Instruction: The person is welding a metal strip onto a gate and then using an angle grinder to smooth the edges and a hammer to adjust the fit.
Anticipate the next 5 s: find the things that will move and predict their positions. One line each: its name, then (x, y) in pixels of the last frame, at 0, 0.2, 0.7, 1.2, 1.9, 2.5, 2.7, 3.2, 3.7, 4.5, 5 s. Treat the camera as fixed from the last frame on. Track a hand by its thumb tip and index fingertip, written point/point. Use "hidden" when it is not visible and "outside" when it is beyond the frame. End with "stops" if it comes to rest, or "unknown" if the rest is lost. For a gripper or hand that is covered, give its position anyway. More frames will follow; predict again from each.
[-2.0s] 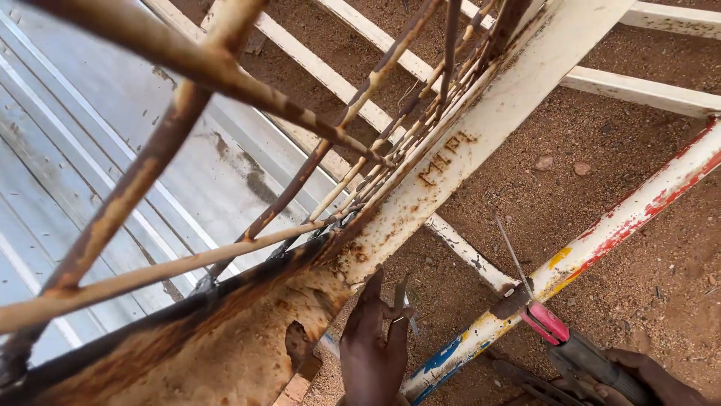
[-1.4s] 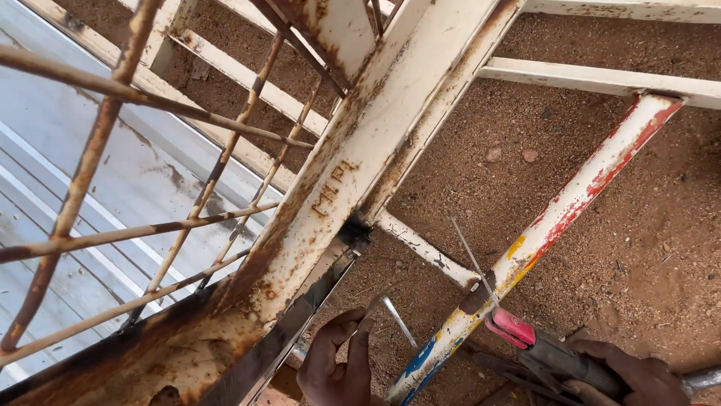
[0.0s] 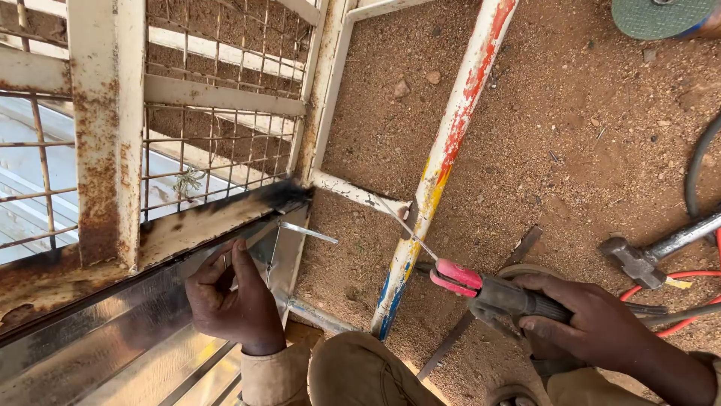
welding electrode holder with pink jaws: (496, 295) (496, 300) (496, 307) (501, 299) (481, 263) (418, 241) (405, 241) (405, 234) (413, 232) (412, 233) (431, 246)
left hand: (237, 245)/(227, 266) (249, 254)/(238, 275) (245, 251)/(235, 271) (247, 251)/(240, 271) (251, 248)/(242, 269) (252, 247)/(241, 272) (253, 247)/(243, 271) stops
right hand: (520, 325)/(514, 280) (522, 327)/(513, 285) (524, 338)/(515, 289) (535, 324)/(519, 284) (491, 331)/(502, 245) (428, 311)/(428, 224) (414, 305)/(412, 220) (415, 297)/(419, 218) (423, 295)/(424, 223) (424, 298)/(422, 226) (448, 310)/(440, 227)

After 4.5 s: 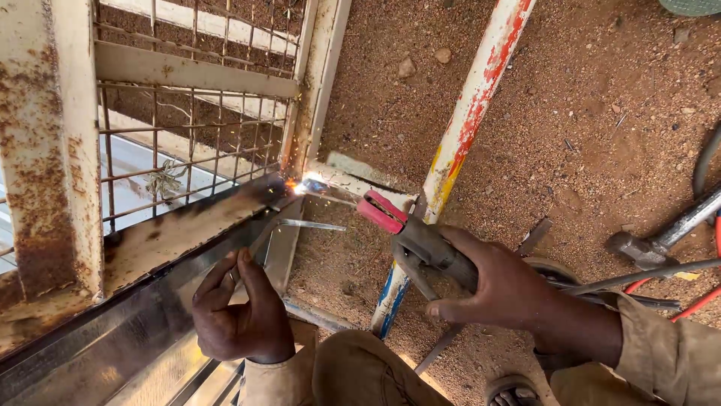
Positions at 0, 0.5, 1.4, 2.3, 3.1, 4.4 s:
welding electrode holder with pink jaws: (420, 239) (442, 253) (427, 262) (423, 259) (428, 249) (431, 256)
right hand: (434, 313)/(432, 229) (461, 326)/(451, 230) (451, 322)/(434, 234) (448, 322)/(428, 229) (447, 317)/(432, 233) (443, 327)/(438, 245)

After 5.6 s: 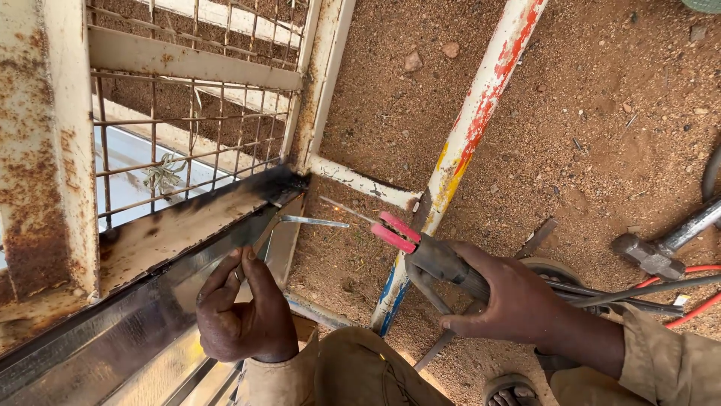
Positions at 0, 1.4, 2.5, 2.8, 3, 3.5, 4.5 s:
welding electrode holder with pink jaws: (433, 256) (438, 256) (494, 255) (493, 260) (480, 266) (466, 274) (451, 287)
left hand: (247, 250)/(236, 283) (249, 250)/(237, 281) (259, 252)/(246, 259) (268, 257)/(258, 270) (256, 253)/(243, 260) (239, 248)/(233, 260) (232, 248)/(215, 261)
right hand: (442, 326)/(441, 244) (453, 331)/(454, 238) (512, 341)/(500, 239) (511, 344)/(499, 242) (497, 349)/(481, 249) (489, 347)/(473, 252) (476, 344)/(448, 254)

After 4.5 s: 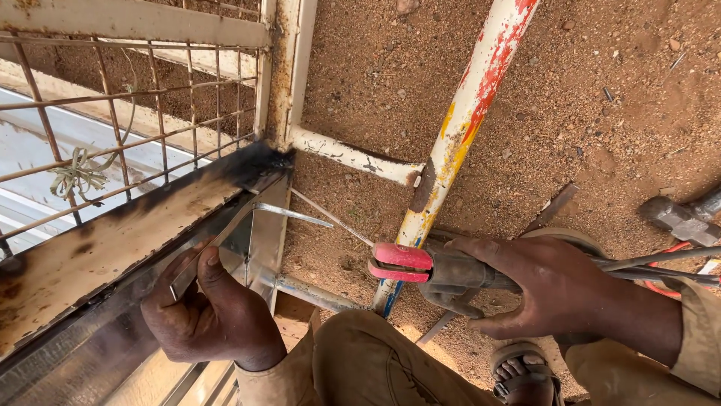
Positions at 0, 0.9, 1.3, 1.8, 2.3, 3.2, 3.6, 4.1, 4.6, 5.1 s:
welding electrode holder with pink jaws: (448, 271) (443, 270) (441, 269) (438, 268) (482, 258) (476, 271) (487, 269) (500, 277) (480, 289) (472, 283)
left hand: (200, 247)/(182, 262) (207, 244)/(203, 264) (202, 245)/(202, 270) (213, 247)/(207, 262) (206, 247)/(198, 263) (205, 249)/(192, 263) (199, 250)/(189, 264) (217, 246)/(210, 243) (215, 244)/(208, 242) (211, 245)/(208, 243)
right hand: (478, 330)/(444, 235) (470, 329)/(440, 237) (468, 329)/(439, 238) (457, 328)/(429, 232) (499, 327)/(488, 225) (494, 340)/(475, 240) (511, 338)/(492, 239) (513, 333)/(498, 241) (504, 351)/(477, 258) (489, 349)/(471, 254)

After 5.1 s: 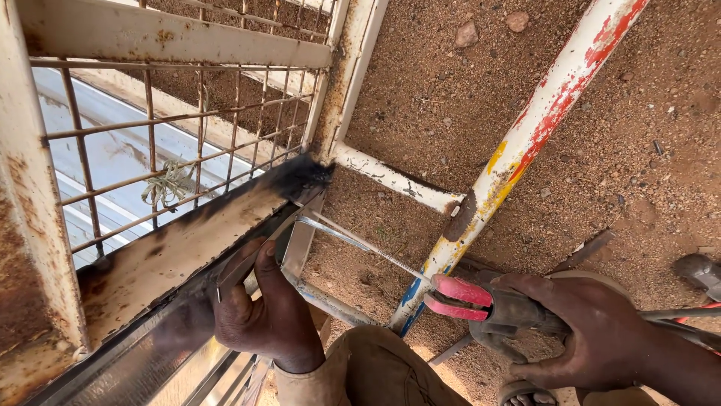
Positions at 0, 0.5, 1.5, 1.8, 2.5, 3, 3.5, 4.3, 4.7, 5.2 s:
welding electrode holder with pink jaws: (505, 309) (501, 307) (498, 312) (496, 313) (495, 313) (510, 311) (514, 316) (509, 315) (506, 314) (536, 312)
left hand: (257, 247)/(256, 244) (258, 246)/(256, 244) (258, 246)/(256, 245) (258, 247)/(254, 245) (260, 246)/(256, 243) (261, 243)/(256, 240) (263, 244)/(260, 243) (268, 246)/(263, 245) (262, 250)/(259, 249) (249, 263)/(232, 267)
right hand: (519, 378)/(505, 279) (516, 376)/(496, 274) (515, 375)/(506, 278) (520, 375)/(501, 281) (511, 371)/(499, 281) (526, 371)/(517, 275) (525, 379)/(513, 282) (527, 382)/(508, 284) (522, 381)/(504, 283) (538, 374)/(531, 276)

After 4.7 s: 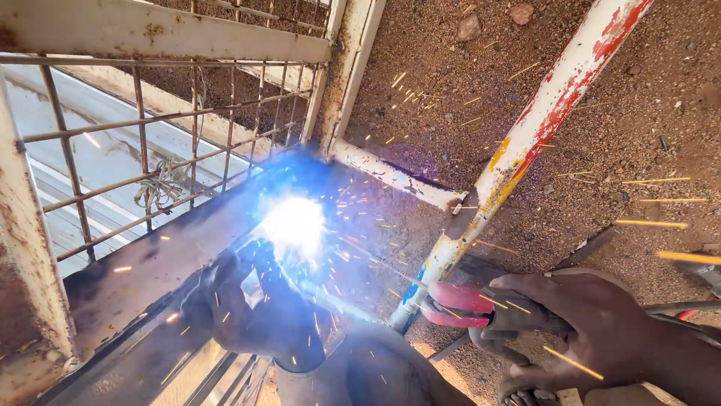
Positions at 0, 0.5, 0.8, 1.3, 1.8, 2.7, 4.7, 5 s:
welding electrode holder with pink jaws: (505, 311) (533, 309) (518, 312) (510, 315) (510, 317) (548, 249) (472, 223) (472, 223)
bent shiny metal strip: (299, 218) (295, 219) (297, 218) (301, 220) (299, 224) (301, 223) (284, 278) (284, 278)
left hand: (257, 253)/(253, 253) (242, 267)/(225, 272) (239, 263)/(242, 269) (241, 260)/(237, 261) (242, 264)/(243, 266) (241, 265)/(233, 266) outside outside
right hand: (522, 378)/(502, 279) (538, 371)/(528, 272) (529, 380)/(512, 281) (526, 385)/(509, 281) (533, 384)/(503, 280) (539, 318)/(558, 217) outside outside

